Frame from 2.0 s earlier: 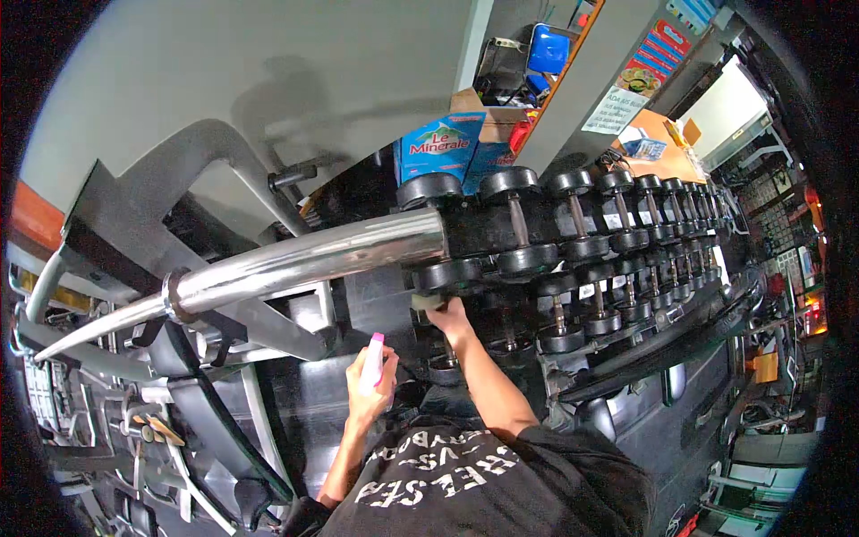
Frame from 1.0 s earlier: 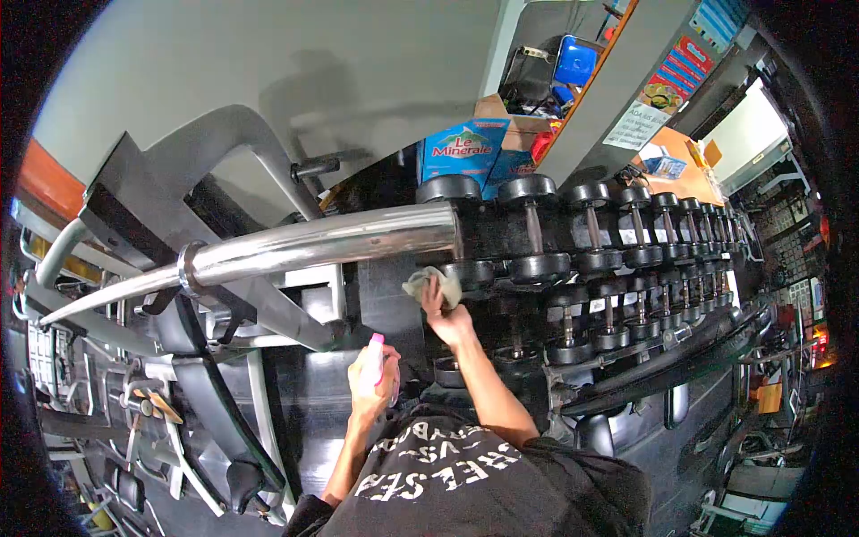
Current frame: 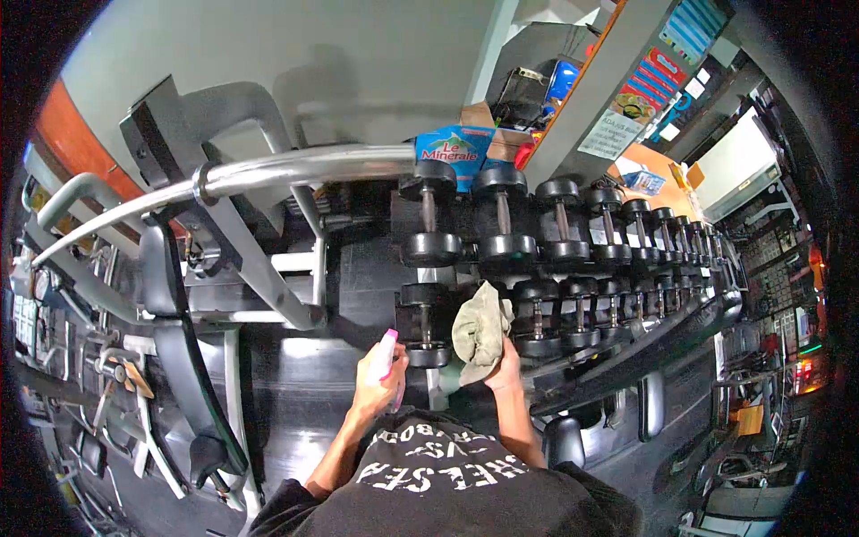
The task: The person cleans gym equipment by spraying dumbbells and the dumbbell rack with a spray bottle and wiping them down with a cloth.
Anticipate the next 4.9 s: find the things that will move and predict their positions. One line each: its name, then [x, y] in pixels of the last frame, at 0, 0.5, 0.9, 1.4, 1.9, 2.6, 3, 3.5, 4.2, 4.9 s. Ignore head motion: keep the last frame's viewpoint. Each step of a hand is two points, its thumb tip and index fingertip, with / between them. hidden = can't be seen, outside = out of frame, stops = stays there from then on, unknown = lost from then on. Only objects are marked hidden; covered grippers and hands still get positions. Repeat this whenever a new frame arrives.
spray bottle with pink nozzle: [387, 362] [432, 425] [430, 370] [436, 338] [439, 327] [438, 345] stops
grey-green cloth: [481, 329] [506, 384] [513, 345] [497, 319] [501, 321] [397, 292] [423, 299] [452, 305] [403, 305] [446, 283]
left hand: [404, 355]/[401, 346] [449, 423]/[441, 409] [448, 372]/[440, 354] [446, 324]/[440, 323] [444, 310]/[440, 313] [443, 335]/[441, 332] [440, 336]/[437, 334] [439, 335]/[436, 337] [445, 341]/[436, 336] [448, 340]/[438, 336]
right hand: [499, 328]/[484, 315] [531, 369]/[501, 354] [536, 335]/[515, 323] [513, 303]/[496, 302] [511, 306]/[494, 308] [403, 302]/[397, 294] [398, 300]/[393, 294] [451, 304]/[456, 295] [394, 304]/[388, 297] [445, 299]/[449, 288]

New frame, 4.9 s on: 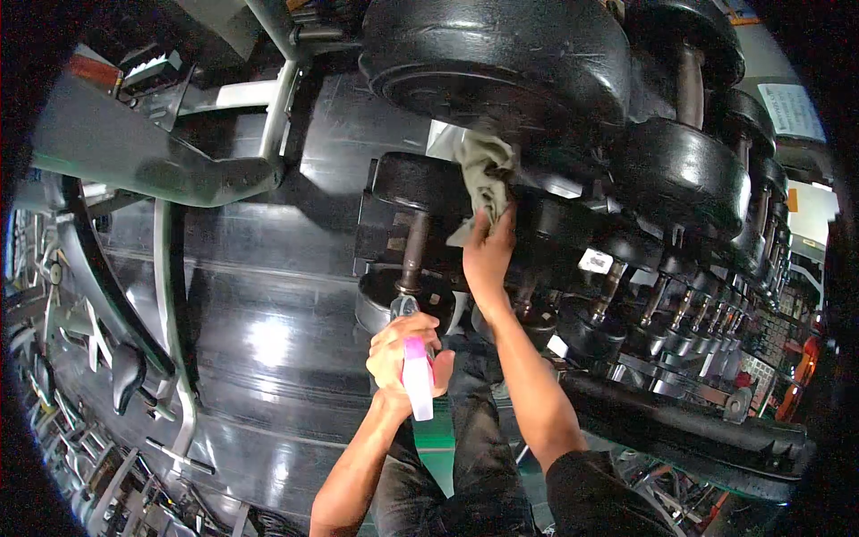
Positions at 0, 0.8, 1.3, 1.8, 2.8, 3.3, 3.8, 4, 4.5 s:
spray bottle with pink nozzle: [413, 360] [414, 360] [414, 357] [413, 359] [411, 369] [380, 442] [391, 441] [391, 422] [402, 394]
grey-green cloth: [485, 175] [454, 146] [434, 138] [389, 138] [453, 226] [348, 245] [432, 226] [574, 256] [521, 366]
left hand: [454, 340]/[430, 332] [446, 332]/[426, 328] [445, 330]/[427, 325] [445, 336]/[426, 329] [438, 342]/[423, 341] [400, 439]/[378, 425] [415, 420]/[414, 410] [419, 410]/[413, 388] [423, 374]/[416, 373]
right hand: [473, 209]/[488, 187] [454, 154]/[452, 144] [443, 148]/[439, 137] [389, 142]/[389, 139] [475, 217]/[464, 205] [376, 220]/[354, 214] [462, 226]/[449, 211] [576, 275]/[571, 250] [540, 378]/[529, 356]

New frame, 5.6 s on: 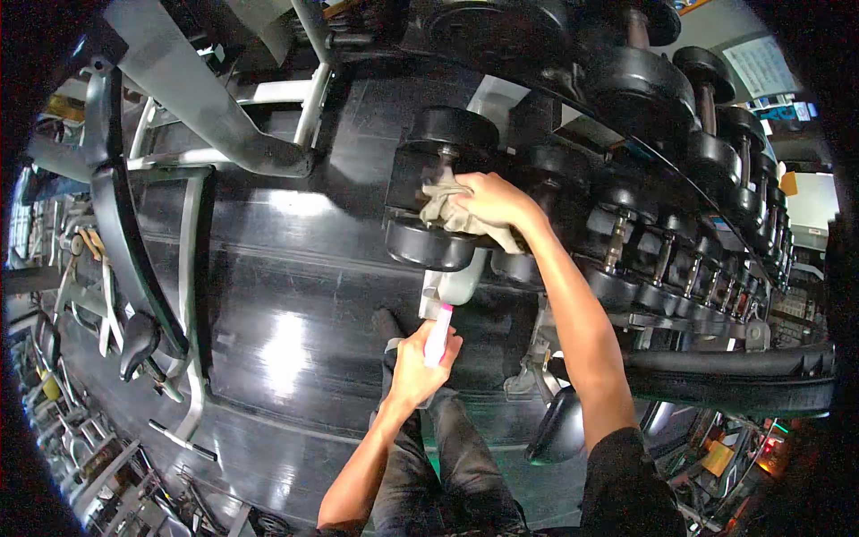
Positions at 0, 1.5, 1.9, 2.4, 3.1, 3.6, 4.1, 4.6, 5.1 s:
spray bottle with pink nozzle: [435, 346] [399, 317] [399, 319] [380, 328] [406, 350] [425, 362] [402, 371] [390, 360] [395, 347]
grey-green cloth: [454, 207] [459, 215] [462, 219] [377, 215] [509, 258] [464, 239] [393, 241] [451, 241] [470, 267]
left hand: [456, 336]/[448, 329] [423, 310]/[416, 303] [426, 310]/[421, 302] [403, 315]/[398, 310] [425, 338]/[420, 334] [443, 347]/[435, 343] [420, 356]/[414, 350] [411, 347]/[406, 343] [417, 338]/[410, 334]
right hand: [453, 197]/[451, 186] [461, 207]/[456, 206] [461, 220]/[454, 211] [376, 216]/[370, 211] [523, 261]/[521, 242] [465, 277]/[458, 256] [391, 255]/[381, 234] [464, 273]/[454, 251] [469, 256]/[459, 250]

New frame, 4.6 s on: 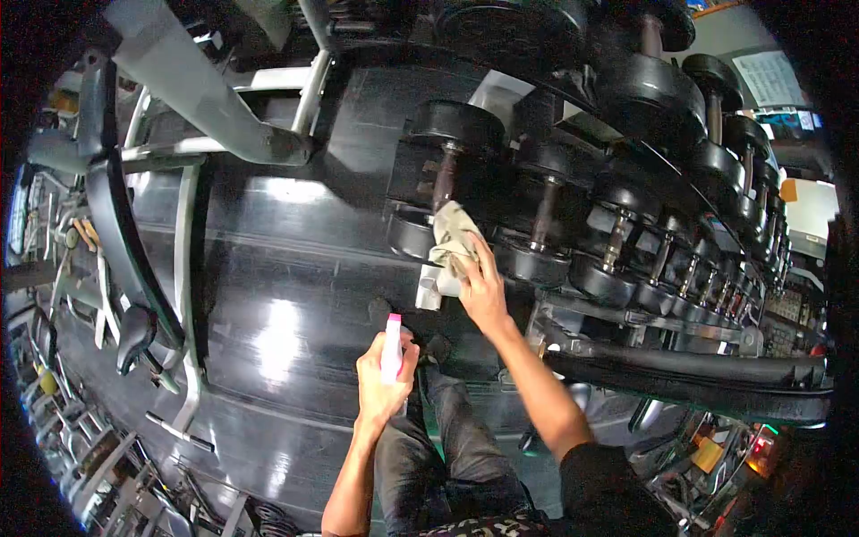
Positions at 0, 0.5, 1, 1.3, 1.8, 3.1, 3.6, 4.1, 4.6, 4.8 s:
spray bottle with pink nozzle: [392, 357] [397, 345] [374, 337] [373, 343] [395, 375] [354, 369] [334, 375] [319, 378] [317, 421] [361, 472]
grey-green cloth: [454, 238] [471, 262] [397, 216] [390, 232] [450, 232] [426, 293] [430, 275] [392, 240] [464, 297] [478, 374]
left hand: [414, 344]/[408, 341] [420, 335]/[412, 331] [395, 320]/[391, 319] [395, 327]/[391, 323] [418, 355]/[413, 354] [376, 365]/[374, 358] [357, 372]/[355, 364] [342, 376]/[338, 369] [342, 413]/[337, 405] [385, 463]/[380, 458]
right hand: [466, 270]/[457, 247] [469, 251]/[459, 244] [389, 249]/[381, 235] [375, 248]/[375, 231] [457, 263]/[448, 241] [449, 290]/[437, 279] [453, 274]/[447, 262] [420, 229]/[415, 221] [485, 301]/[467, 286] [512, 374]/[485, 352]

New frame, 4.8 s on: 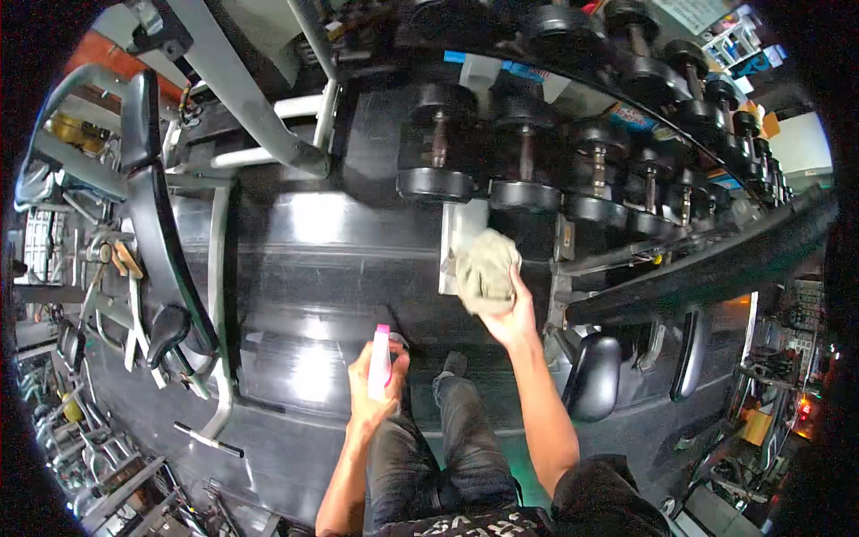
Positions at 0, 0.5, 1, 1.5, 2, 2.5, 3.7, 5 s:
spray bottle with pink nozzle: [380, 365] [461, 517] outside outside [586, 440] [515, 70] outside outside
grey-green cloth: [487, 271] [609, 408] [678, 438] [687, 439] [710, 305] [686, 180] outside outside
left hand: [404, 353]/[399, 348] [492, 496]/[484, 490] outside outside [668, 368]/[659, 341] [583, 75]/[562, 50] outside outside
right hand: [516, 262]/[490, 252] [637, 404]/[616, 384] [704, 433]/[694, 412] [711, 435]/[702, 413] [746, 298]/[718, 264] [721, 183]/[686, 153] [666, 1]/outside outside

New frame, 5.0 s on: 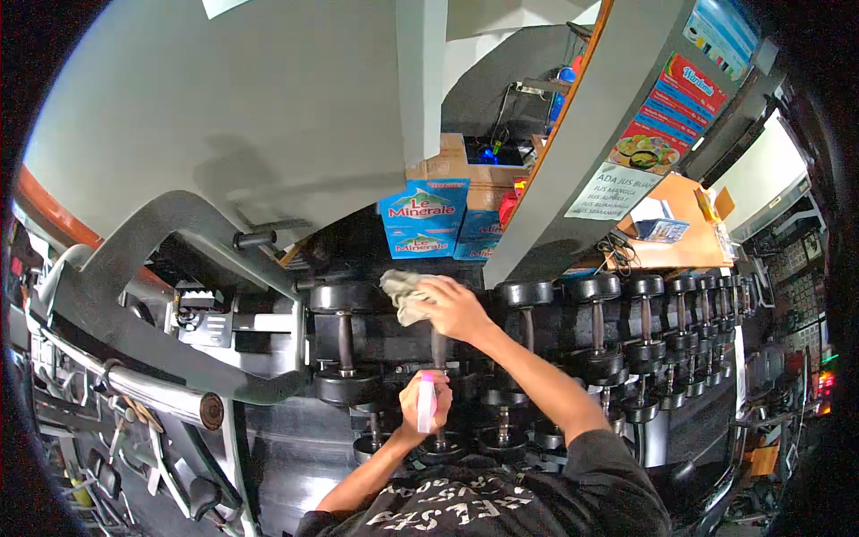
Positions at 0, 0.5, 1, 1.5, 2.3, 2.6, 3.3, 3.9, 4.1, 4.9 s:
spray bottle with pink nozzle: [428, 401] [427, 396] [424, 402] [409, 403] [422, 386] [422, 385] [422, 374] stops
grey-green cloth: [407, 295] [474, 314] [389, 285] [389, 305] [478, 308] [475, 282] [439, 265] [425, 264] [431, 259] [422, 281]
left hand: [447, 386]/[442, 383] [447, 377]/[443, 374] [443, 383]/[438, 379] [426, 386]/[428, 391] [444, 378]/[439, 372] [442, 378]/[437, 366] [441, 363]/[435, 354] stops
right hand: [433, 307]/[415, 298] [478, 298]/[473, 298] [397, 308]/[390, 299] [402, 311]/[388, 306] [476, 300]/[476, 300] [471, 294]/[477, 286] [440, 269]/[441, 267] [427, 267]/[424, 266] [422, 252]/[417, 249] [439, 293]/[431, 282]

